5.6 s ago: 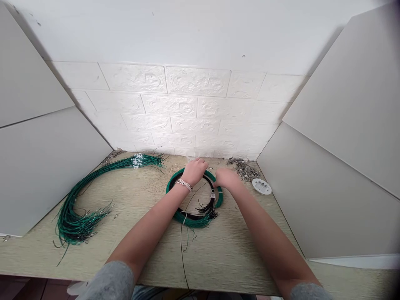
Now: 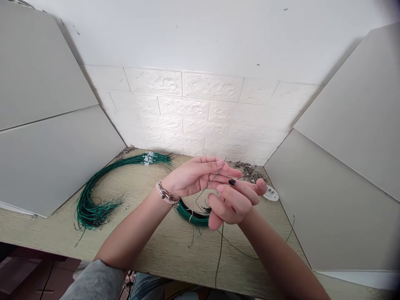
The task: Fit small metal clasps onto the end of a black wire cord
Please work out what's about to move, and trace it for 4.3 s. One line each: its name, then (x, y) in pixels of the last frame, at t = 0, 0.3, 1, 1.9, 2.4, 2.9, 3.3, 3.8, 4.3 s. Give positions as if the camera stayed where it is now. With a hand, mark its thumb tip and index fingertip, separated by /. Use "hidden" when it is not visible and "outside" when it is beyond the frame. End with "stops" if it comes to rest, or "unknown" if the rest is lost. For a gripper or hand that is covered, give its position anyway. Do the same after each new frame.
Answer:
black wire cord: hidden (228, 251) (179, 224) (157, 218) (143, 218) (148, 220) (161, 223) stops
thin green wire cord: (241, 252) (239, 239) (235, 226) (225, 215) (231, 190) (232, 191) (228, 213) (224, 218) (224, 219)
left hand: (225, 165)/(229, 173) (217, 156)/(219, 166) (213, 153)/(213, 160) (191, 146)/(189, 157) (194, 152)/(191, 163) (195, 149)/(193, 161) (217, 153)/(218, 165) (213, 155)/(210, 166) (212, 155)/(208, 167)

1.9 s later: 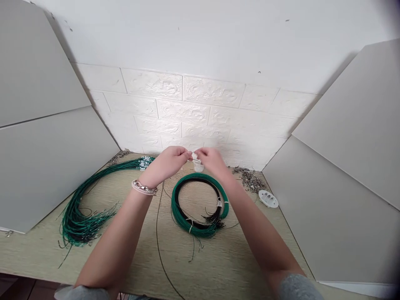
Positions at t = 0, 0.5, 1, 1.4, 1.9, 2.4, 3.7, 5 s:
black wire cord: (157, 233) (141, 235) (147, 237) (163, 241) (165, 238) (165, 237) (161, 240) (174, 242)
thin green wire cord: (230, 227) (237, 201) (238, 202) (235, 228) (231, 232) (230, 232) (231, 231) (233, 231)
small metal clasp: hidden hidden hidden (219, 162) (218, 162) (218, 161) (216, 163) (210, 166)
left hand: (193, 153)/(191, 163) (197, 159)/(193, 171) (198, 156)/(195, 168) (222, 162)/(222, 174) (216, 162)/(213, 174) (216, 163)/(210, 175) (214, 164)/(211, 176) (211, 161)/(209, 168)

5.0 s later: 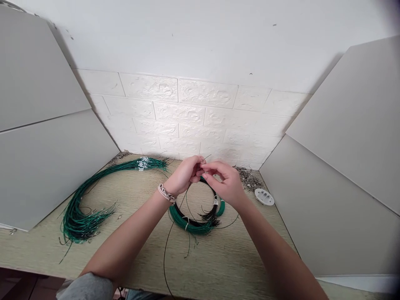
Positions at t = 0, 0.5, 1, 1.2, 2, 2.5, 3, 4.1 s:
black wire cord: (168, 238) (219, 178) (213, 235) (210, 238) (223, 238) (233, 242) (231, 242) (225, 244)
thin green wire cord: (225, 227) (225, 226) (226, 229) (226, 234) (228, 234) (227, 236) (226, 234) (226, 225)
small metal clasp: (203, 165) (210, 162) (212, 165) stops
left hand: (204, 160)/(202, 167) (211, 159)/(212, 165) (215, 164)/(216, 171) (216, 166)/(215, 174) (212, 166)/(214, 167) (209, 164)/(210, 164) (209, 164)/(211, 165) (214, 165)/(213, 168)
right hand: (205, 176)/(201, 169) (228, 154)/(222, 151) (217, 160)/(213, 161) (215, 162)/(211, 166) (219, 164)/(214, 164) (220, 166)/(212, 156) (217, 169)/(210, 158) (216, 170)/(210, 158)

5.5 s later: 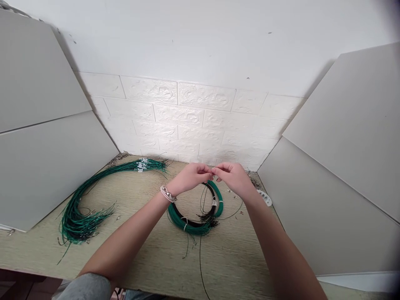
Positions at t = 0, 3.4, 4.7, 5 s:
black wire cord: (200, 246) (141, 238) (153, 244) (153, 244)
thin green wire cord: (227, 217) (188, 208) stops
left hand: (213, 176)/(213, 180) (191, 157)/(188, 162) (209, 167)/(208, 174) (209, 167)/(208, 174)

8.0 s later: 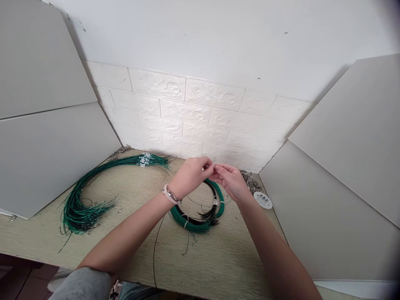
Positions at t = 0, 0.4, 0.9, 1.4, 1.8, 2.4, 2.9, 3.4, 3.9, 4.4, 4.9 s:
black wire cord: (156, 242) (155, 240) (155, 239) (155, 239) (154, 241) (154, 242) (153, 242) (159, 240) (167, 237) stops
thin green wire cord: (197, 203) (196, 203) (196, 203) (196, 203) (196, 203) (197, 204) (197, 206) (199, 205) (201, 206) stops
small metal clasp: (215, 165) (216, 165) (215, 166) (215, 166) (215, 166) (216, 170) (216, 174) (219, 172) (219, 170) (224, 172) (216, 167)
left hand: (212, 167)/(211, 172) (212, 166)/(211, 172) (213, 167)/(212, 172) (211, 166)/(211, 171) (213, 168)/(212, 173) (213, 169)/(211, 174) (216, 169)/(214, 174) (218, 164)/(215, 174) (219, 164)/(217, 171) (223, 166)/(220, 174) (218, 163)/(216, 172)
right hand: (216, 166)/(211, 167) (218, 166)/(212, 165) (219, 167)/(213, 166) (218, 167)/(212, 166) (218, 166)/(213, 166) (217, 168)/(211, 168) (217, 169)/(215, 169) (220, 165)/(217, 168) (222, 164)/(219, 166) (225, 164)/(223, 167) (220, 164)/(217, 166)

